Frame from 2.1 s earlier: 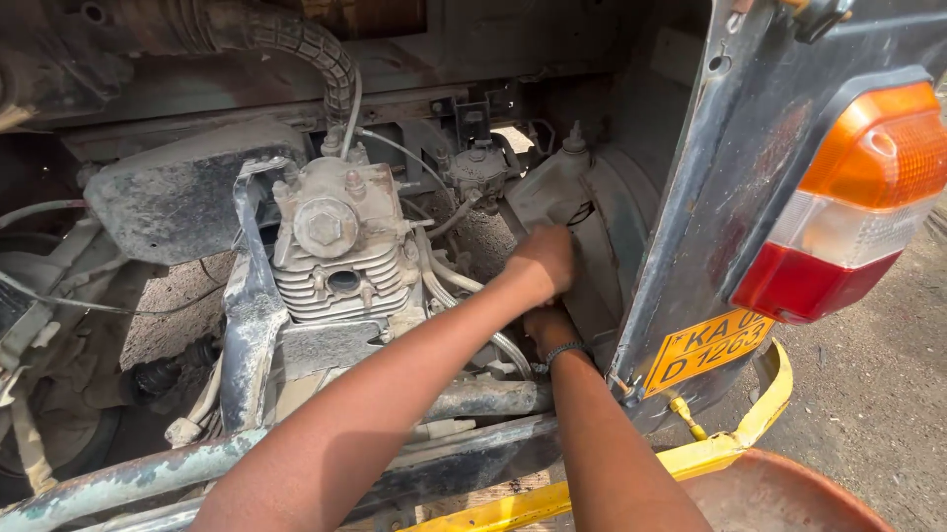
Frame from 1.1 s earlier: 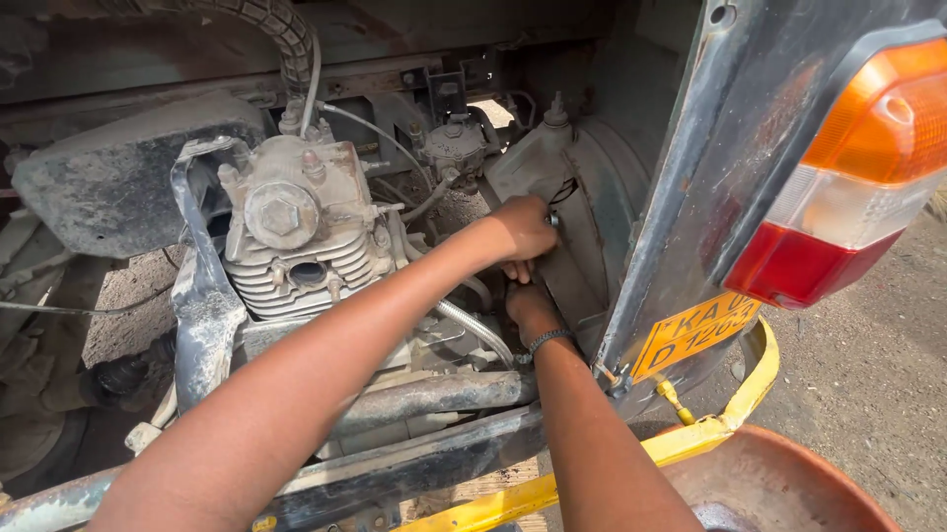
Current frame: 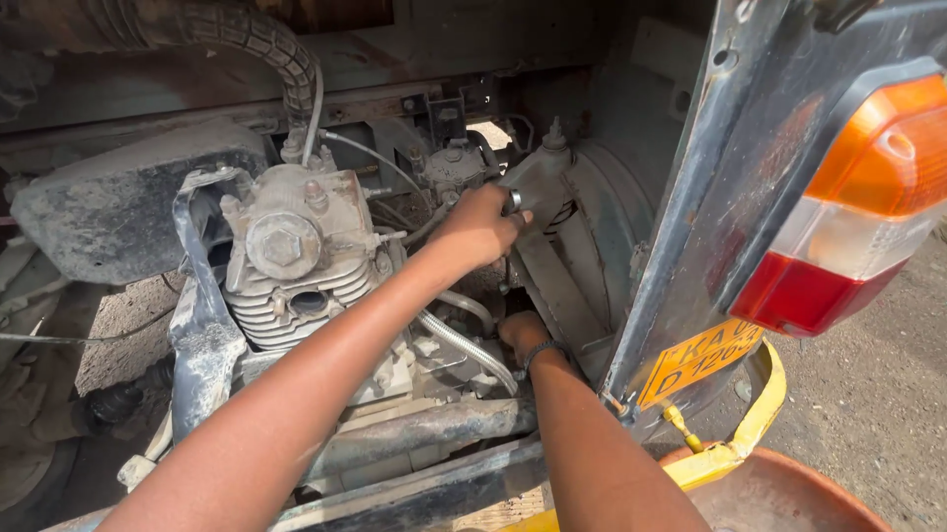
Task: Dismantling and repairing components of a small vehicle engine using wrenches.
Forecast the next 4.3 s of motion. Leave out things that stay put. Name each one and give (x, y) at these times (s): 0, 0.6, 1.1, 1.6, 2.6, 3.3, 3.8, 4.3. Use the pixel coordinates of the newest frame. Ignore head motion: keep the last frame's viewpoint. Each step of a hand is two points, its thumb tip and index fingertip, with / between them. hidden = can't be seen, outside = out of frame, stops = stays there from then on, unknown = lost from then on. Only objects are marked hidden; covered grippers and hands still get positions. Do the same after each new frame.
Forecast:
silver ring wrench: (509, 244) (524, 256) (566, 251) (524, 247) (451, 240) (449, 264) (451, 264) (457, 269)
left hand: (534, 208)/(517, 219) (538, 243)/(521, 240) (547, 241)/(558, 229) (505, 266)/(526, 262) (495, 303)/(494, 283) (486, 324)/(474, 300) (488, 326)/(483, 297) (489, 322)/(483, 288)
right hand: (498, 313)/(505, 330) (502, 313)/(500, 322) (494, 307)/(491, 313) (490, 303)/(489, 307) (496, 306)/(499, 313) stops

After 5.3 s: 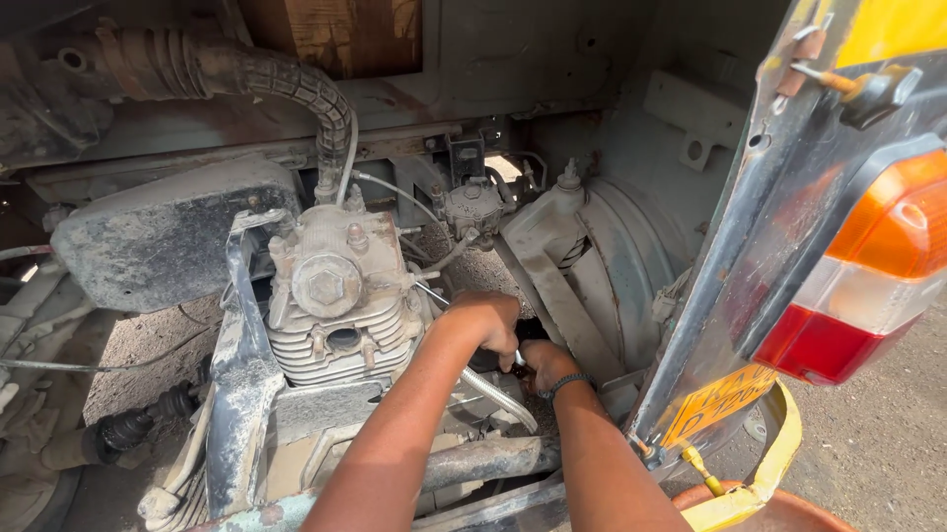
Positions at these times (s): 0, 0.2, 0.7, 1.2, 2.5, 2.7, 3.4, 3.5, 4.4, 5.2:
silver ring wrench: (466, 318) (470, 310) (462, 311) (476, 318) outside outside hidden hidden hidden hidden
finned oil cooler with hoses: (169, 511) (169, 511) hidden hidden hidden hidden hidden hidden (198, 483) (161, 483)
left hand: (504, 368)/(496, 338) (500, 359)/(494, 340) (502, 352)/(495, 341) (502, 353)/(501, 345) outside outside unknown
right hand: (511, 354)/(512, 359) (510, 353)/(517, 364) (511, 352)/(512, 368) (531, 356)/(526, 360) outside outside (510, 481)/(526, 415) (475, 439)/(502, 364) (453, 367)/(458, 320) (491, 302)/(484, 301)

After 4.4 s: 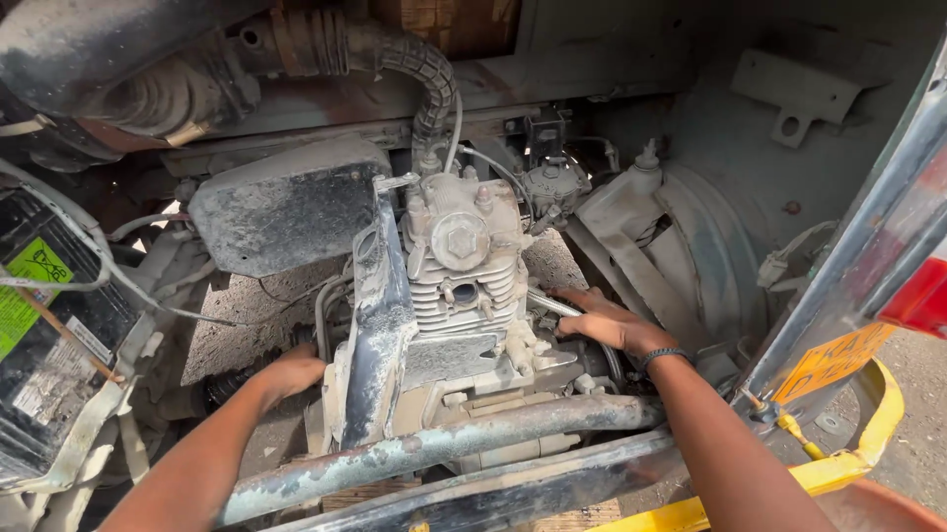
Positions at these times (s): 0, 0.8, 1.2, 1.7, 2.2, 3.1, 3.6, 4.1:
finned oil cooler with hoses: (318, 429) (304, 422) (253, 368) (182, 255) (234, 282) (393, 268) (225, 277) (254, 530)
left hand: (330, 368)/(317, 355) (335, 294)/(321, 323) (318, 246)/(310, 270) (252, 214)/(242, 235) (313, 196)/(304, 224) (420, 183)/(391, 249) (239, 211)/(234, 249) (234, 398)/(243, 428)
right hand: (560, 333)/(555, 292) (590, 276)/(575, 276) (580, 218)/(565, 226) (574, 221)/(583, 242) (582, 273)/(573, 319) (548, 256)/(577, 291) (544, 267)/(575, 291) (538, 304)/(556, 310)

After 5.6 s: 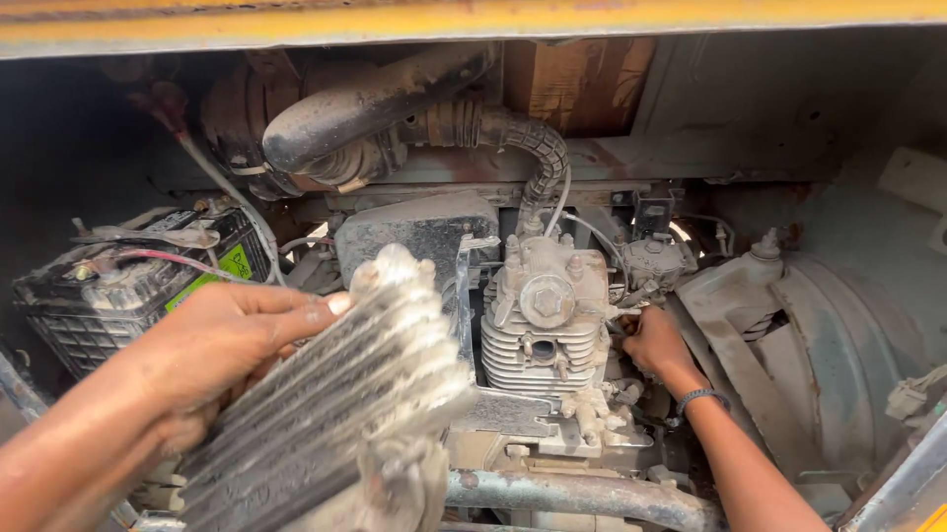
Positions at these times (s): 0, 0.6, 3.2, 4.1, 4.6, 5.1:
finned oil cooler with hoses: (333, 414) (347, 256) outside hidden hidden hidden
left hand: (339, 317)/(351, 334) (341, 237)/(341, 244) outside outside outside outside
right hand: (632, 341)/(642, 330) (601, 324)/(596, 311) outside (361, 494)/(357, 491) outside outside/(440, 514)

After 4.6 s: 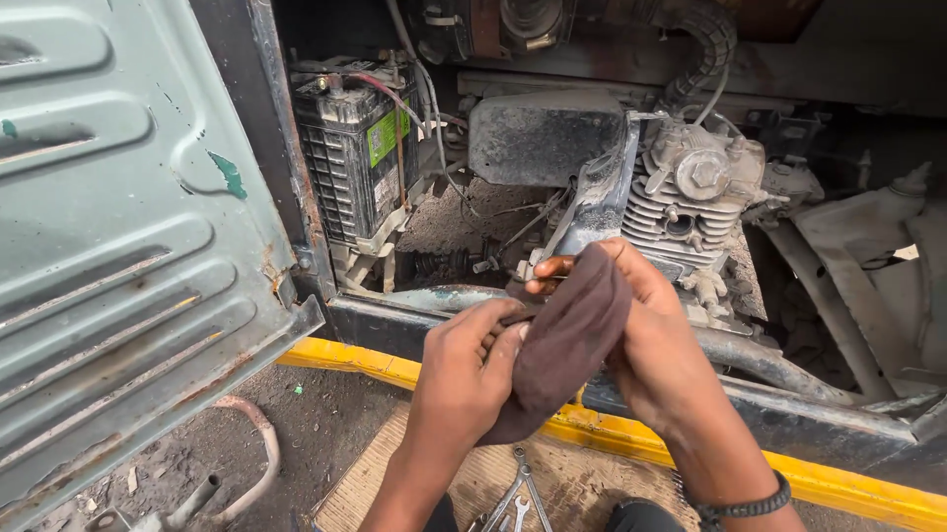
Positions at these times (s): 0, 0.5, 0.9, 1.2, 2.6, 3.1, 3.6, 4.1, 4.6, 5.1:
dark maroon rag: (565, 343) (631, 369) (559, 384) (589, 346) (518, 345) (502, 265) (489, 262) (515, 230) (529, 210) (479, 217)
left hand: (510, 332)/(512, 307) (548, 312)/(539, 291) (542, 316)/(520, 321) (631, 430)/(615, 415) (520, 290)/(541, 282) (512, 236)/(530, 235) (509, 235)/(522, 241) (535, 207)/(542, 224) (533, 175)/(537, 176) (495, 198)/(505, 207)
right hand: (579, 283)/(569, 273) (638, 303)/(630, 294) (698, 321)/(652, 292) (595, 275)/(597, 252) (742, 310)/(615, 226) (727, 263)/(600, 189) (601, 264)/(524, 226) (586, 257)/(543, 245) (593, 197)/(540, 206) (607, 205)/(642, 172)

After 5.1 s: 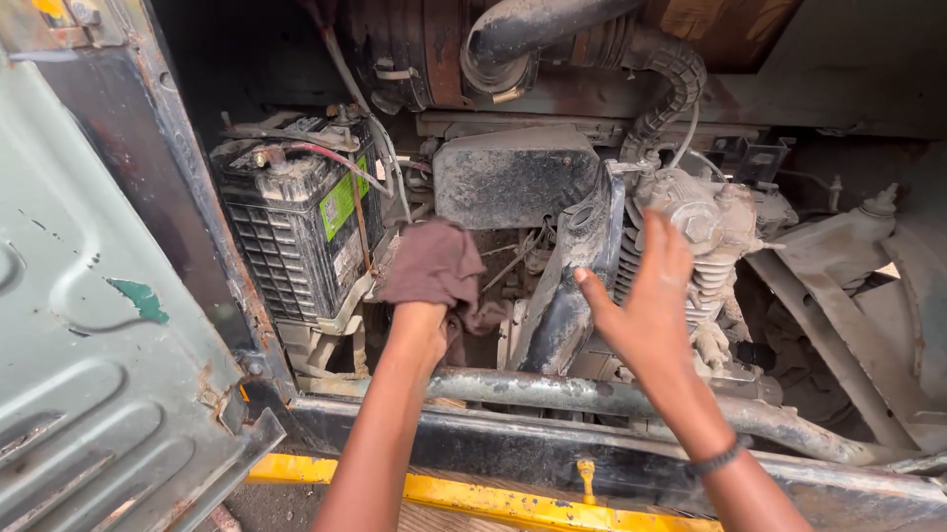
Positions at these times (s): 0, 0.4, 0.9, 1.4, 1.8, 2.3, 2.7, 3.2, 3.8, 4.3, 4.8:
dark maroon rag: (438, 273) (459, 336) (475, 351) (494, 276) (523, 264) (515, 290) hidden hidden hidden hidden hidden
dusty black engine shroud: (574, 281) (536, 249) (545, 227) (505, 173) (520, 158) (506, 169) (492, 195) (494, 168) (553, 257) (501, 228) (508, 205)
left hand: (454, 251)/(466, 258) (483, 286)/(486, 297) (501, 326)/(498, 339) (502, 262)/(507, 269) (548, 261)/(555, 257) (526, 274)/(525, 270) (526, 276)/(529, 278) (536, 282)/(544, 286) (533, 273)/(542, 274) (536, 279)/(549, 276) (552, 264)/(553, 273)
right hand: (583, 274)/(616, 230) (542, 240)/(573, 189) (583, 206)/(612, 173) (567, 170)/(571, 150) (591, 181)/(610, 158) (581, 189)/(598, 168) (602, 190)/(619, 175) (578, 171)/(593, 154) (579, 162)/(585, 152) (562, 179)/(583, 158) (536, 156)/(539, 150)

